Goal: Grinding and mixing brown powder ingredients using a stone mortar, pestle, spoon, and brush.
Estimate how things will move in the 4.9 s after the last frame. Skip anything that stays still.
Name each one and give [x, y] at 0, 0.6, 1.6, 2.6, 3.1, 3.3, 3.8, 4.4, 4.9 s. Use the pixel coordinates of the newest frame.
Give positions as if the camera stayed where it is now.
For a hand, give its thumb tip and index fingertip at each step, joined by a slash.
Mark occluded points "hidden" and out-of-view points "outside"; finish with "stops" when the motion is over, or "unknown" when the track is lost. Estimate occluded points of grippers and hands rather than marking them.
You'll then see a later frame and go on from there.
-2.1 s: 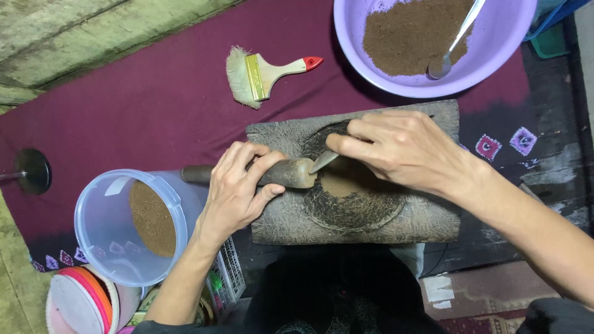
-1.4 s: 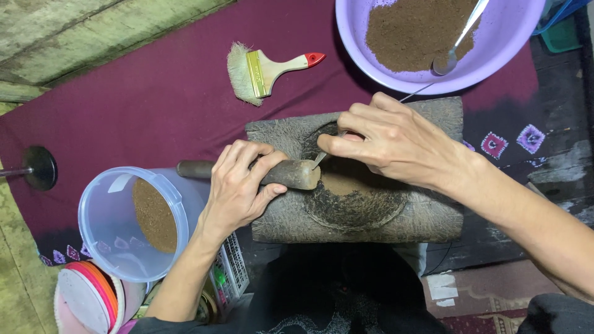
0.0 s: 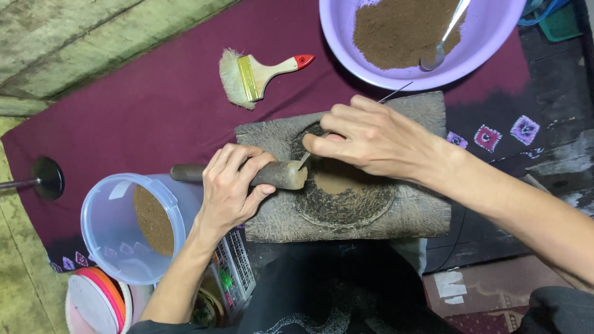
metal spoon: [351, 125] [362, 132] [346, 139] [385, 155] [376, 151] [381, 157] [379, 152] [381, 151] [376, 160]
left hand: [281, 185]/[274, 160] [275, 187]/[273, 158] [281, 184]/[278, 158] [286, 181]/[282, 156] [289, 183]/[281, 159] [289, 182]/[283, 158] [291, 180]/[282, 158] stops
right hand: [327, 139]/[311, 138] [331, 155]/[320, 149] [324, 157]/[313, 146] [344, 168]/[338, 164] [340, 158]/[324, 147] [347, 174]/[333, 166] [343, 164]/[333, 161] [356, 140]/[348, 137] [350, 157]/[347, 144]

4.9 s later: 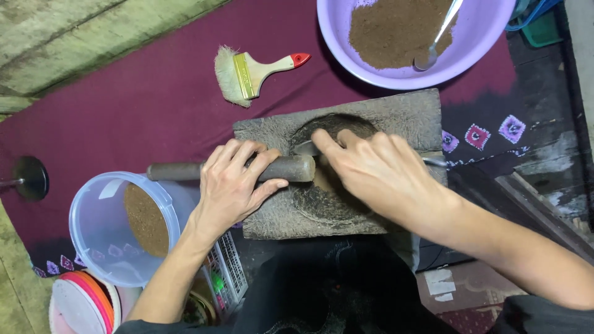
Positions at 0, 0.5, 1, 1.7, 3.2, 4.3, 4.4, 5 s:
metal spoon: [369, 155] [342, 125] [345, 144] [349, 137] [362, 155] [359, 138] [364, 137] [341, 130]
left hand: [289, 180]/[277, 152] [280, 179]/[269, 157] [270, 182]/[269, 158] [267, 184]/[267, 159] [283, 182]/[275, 157] [280, 179]/[273, 156] [282, 182]/[274, 159] [284, 188]/[266, 160]
right hand: [343, 153]/[341, 140] [317, 141]/[306, 136] [322, 167]/[317, 164] [324, 161]/[319, 157] [324, 169]/[321, 166] [333, 145]/[328, 143] [337, 147]/[333, 145] [308, 141]/[306, 131]

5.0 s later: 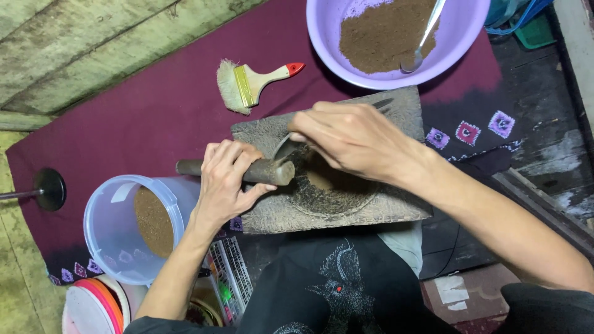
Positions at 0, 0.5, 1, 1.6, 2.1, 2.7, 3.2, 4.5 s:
metal spoon: [332, 128] [340, 122] [368, 125] [368, 132] [382, 141] [395, 155] [393, 151] [395, 170]
left hand: [280, 185]/[264, 160] [277, 185]/[263, 159] [282, 176]/[268, 145] [289, 179]/[278, 147] [297, 180]/[288, 154] [306, 187]/[298, 152] [305, 185]/[298, 152] [302, 183]/[299, 155]
right hand: [301, 139]/[300, 130] [308, 148]/[317, 137] [336, 116]/[339, 120] [336, 131]/[334, 134] [347, 139]/[341, 134] [359, 157]/[359, 151] [356, 155]/[361, 154] [349, 167]/[345, 158]

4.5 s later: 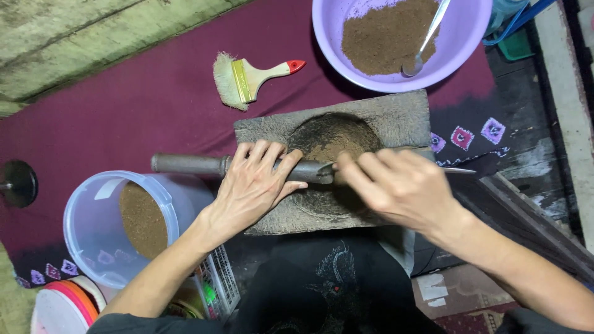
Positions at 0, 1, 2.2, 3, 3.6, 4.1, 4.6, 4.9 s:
metal spoon: [397, 169] [391, 144] [357, 153] [372, 124] [377, 154] [399, 171] [389, 179] [388, 181]
left hand: [302, 182]/[299, 152] [303, 180]/[297, 156] [296, 172]/[292, 152] [296, 173]/[293, 150] [297, 170]/[292, 145] [297, 168]/[291, 142] [300, 166]/[293, 141] [302, 166]/[294, 141]
right hand: [352, 166]/[347, 156] [365, 137]/[355, 133] [327, 180]/[326, 153] [368, 123]/[352, 108] [360, 147]/[353, 138] [370, 170]/[373, 131] [356, 175]/[374, 171] [356, 179]/[383, 185]

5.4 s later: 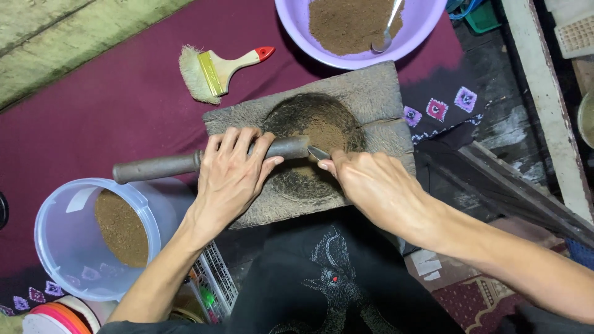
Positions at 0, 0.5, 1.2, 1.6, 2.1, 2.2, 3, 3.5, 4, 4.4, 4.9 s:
metal spoon: [362, 176] [368, 174] [371, 166] [363, 174] [378, 171] [377, 170] [362, 172] [378, 160] [368, 165] [389, 159] [373, 165]
right hand: [329, 167]/[336, 154] [343, 167]/[356, 168] [340, 164]/[332, 152] [332, 168]/[328, 149] [358, 161]/[351, 149] [358, 160]/[351, 151] [342, 167]/[337, 158] [354, 155]/[349, 154] [339, 159]/[339, 152] [363, 151]/[354, 152] [341, 164]/[340, 158]

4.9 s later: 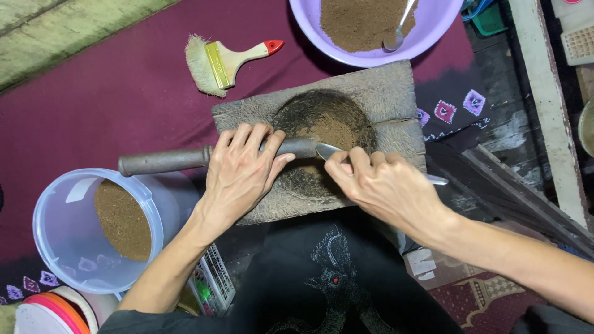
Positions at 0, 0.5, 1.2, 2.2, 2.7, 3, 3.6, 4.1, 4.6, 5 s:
metal spoon: [381, 165] [397, 164] [378, 167] [372, 135] [372, 128] [373, 145] [374, 160] [363, 164] [360, 168] [348, 165]
left hand: [289, 155]/[281, 137] [290, 154]/[281, 137] [289, 154]/[280, 136] [293, 157]/[281, 140] [295, 158]/[281, 140] [298, 169]/[280, 145] [286, 158]/[267, 131] [274, 156]/[256, 134] [283, 154]/[263, 127] [283, 152]/[262, 126]
right hand: [349, 163]/[348, 156] [368, 155]/[358, 150] [351, 157]/[352, 153] [349, 135]/[353, 145] [330, 126]/[335, 132] [335, 133]/[346, 148] [361, 144]/[360, 137] [348, 154]/[349, 145] [338, 155]/[336, 145] [325, 153]/[329, 153]

